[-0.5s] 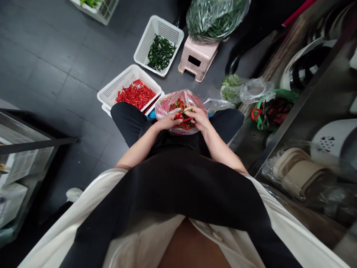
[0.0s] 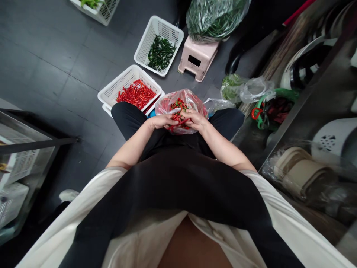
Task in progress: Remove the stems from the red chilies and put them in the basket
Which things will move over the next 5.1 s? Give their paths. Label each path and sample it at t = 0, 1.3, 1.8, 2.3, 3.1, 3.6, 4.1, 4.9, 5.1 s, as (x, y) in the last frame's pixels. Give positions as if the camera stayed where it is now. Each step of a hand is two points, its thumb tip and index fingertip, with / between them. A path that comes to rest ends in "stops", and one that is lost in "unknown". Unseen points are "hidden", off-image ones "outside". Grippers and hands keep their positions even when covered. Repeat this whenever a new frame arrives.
handful of red chilies: (175, 118) (173, 106) (170, 107) hidden hidden hidden hidden hidden hidden
left hand: (180, 123)/(178, 124) (173, 101)/(176, 105) (175, 103)/(175, 109) unknown
right hand: (179, 112)/(183, 113) (178, 110)/(183, 116) (171, 113)/(176, 120) (180, 107)/(178, 112) (182, 113)/(184, 115) (183, 120)/(180, 117) (171, 127)/(170, 123) (187, 110)/(187, 115) (183, 112)/(186, 116)

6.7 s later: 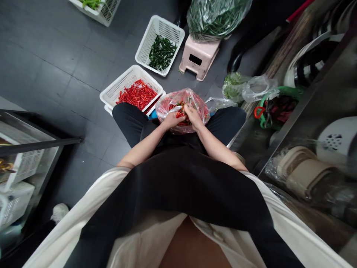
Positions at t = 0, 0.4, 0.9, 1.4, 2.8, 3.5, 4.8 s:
handful of red chilies: (178, 115) (178, 116) (168, 126) (169, 126) (177, 113) (176, 112) hidden
left hand: (185, 118)/(183, 120) (181, 117)/(178, 120) (169, 131)/(166, 130) (171, 130)/(168, 129) (185, 116)/(183, 119) (181, 115)/(180, 118) unknown
right hand: (184, 104)/(183, 113) (182, 113)/(182, 113) (173, 128)/(173, 121) unknown

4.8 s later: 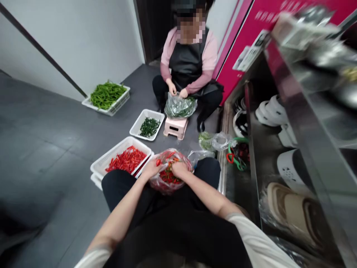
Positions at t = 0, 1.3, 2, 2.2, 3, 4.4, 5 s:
handful of red chilies: hidden hidden hidden hidden hidden (164, 173) (160, 167)
right hand: (172, 171)/(171, 170) (169, 180)/(168, 178) (168, 180)/(167, 180) (170, 180)/(169, 179) (168, 173)/(169, 174) (168, 170)/(171, 172) (165, 169)/(167, 176)

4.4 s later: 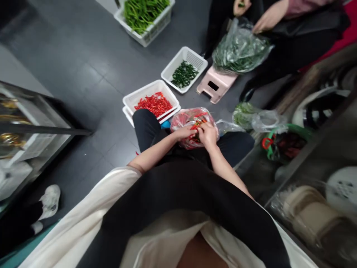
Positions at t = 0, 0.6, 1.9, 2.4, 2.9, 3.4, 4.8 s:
handful of red chilies: (193, 130) (190, 122) (191, 126) (191, 128) (192, 126) (188, 139) (189, 126)
left hand: (200, 133)/(196, 134) (191, 118)/(195, 117) (194, 122)/(201, 122) (193, 123)/(199, 123) (196, 129)/(196, 129) (191, 136)/(190, 135) (196, 124)/(189, 130)
right hand: (198, 128)/(201, 132) (196, 127)/(195, 134) (195, 130)/(194, 133) (195, 132)/(192, 134) (198, 125)/(196, 126) (194, 138)/(193, 137) (192, 135)/(193, 139)

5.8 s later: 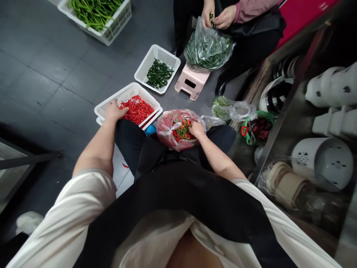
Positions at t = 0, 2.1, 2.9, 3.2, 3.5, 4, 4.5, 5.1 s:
left hand: (129, 110)/(118, 103) (183, 140)/(181, 139) (182, 137)/(181, 139) (182, 137)/(181, 139) (181, 138)/(181, 139) (181, 138)/(181, 140) (181, 136)/(181, 136) (187, 127)/(183, 128)
right hand: (190, 128)/(190, 126) (182, 133)/(185, 135) (193, 136)/(193, 128) (191, 137)/(189, 129) (189, 137)/(186, 134) (191, 140)/(188, 136) (195, 129)/(196, 131) (186, 129)/(189, 130)

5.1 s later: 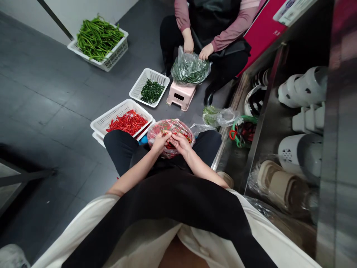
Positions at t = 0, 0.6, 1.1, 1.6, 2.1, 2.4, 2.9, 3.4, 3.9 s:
handful of red chilies: (166, 135) (165, 134) (169, 139) (160, 129) (115, 125) hidden hidden hidden hidden
left hand: (172, 132)/(170, 134) (171, 139)/(169, 140) (170, 145)/(170, 145) (162, 132)/(160, 136) (122, 129)/(117, 124) (153, 127)/(157, 125) (169, 146)/(172, 136) (168, 141)/(170, 136) (173, 141)/(173, 143)
right hand: (172, 134)/(175, 135) (178, 137)/(176, 140) (170, 141)/(171, 141) (173, 137)/(172, 138) (184, 147)/(184, 136) (183, 147)/(183, 139) (178, 143)/(175, 140) (172, 134)/(172, 135) (172, 135)/(174, 136)

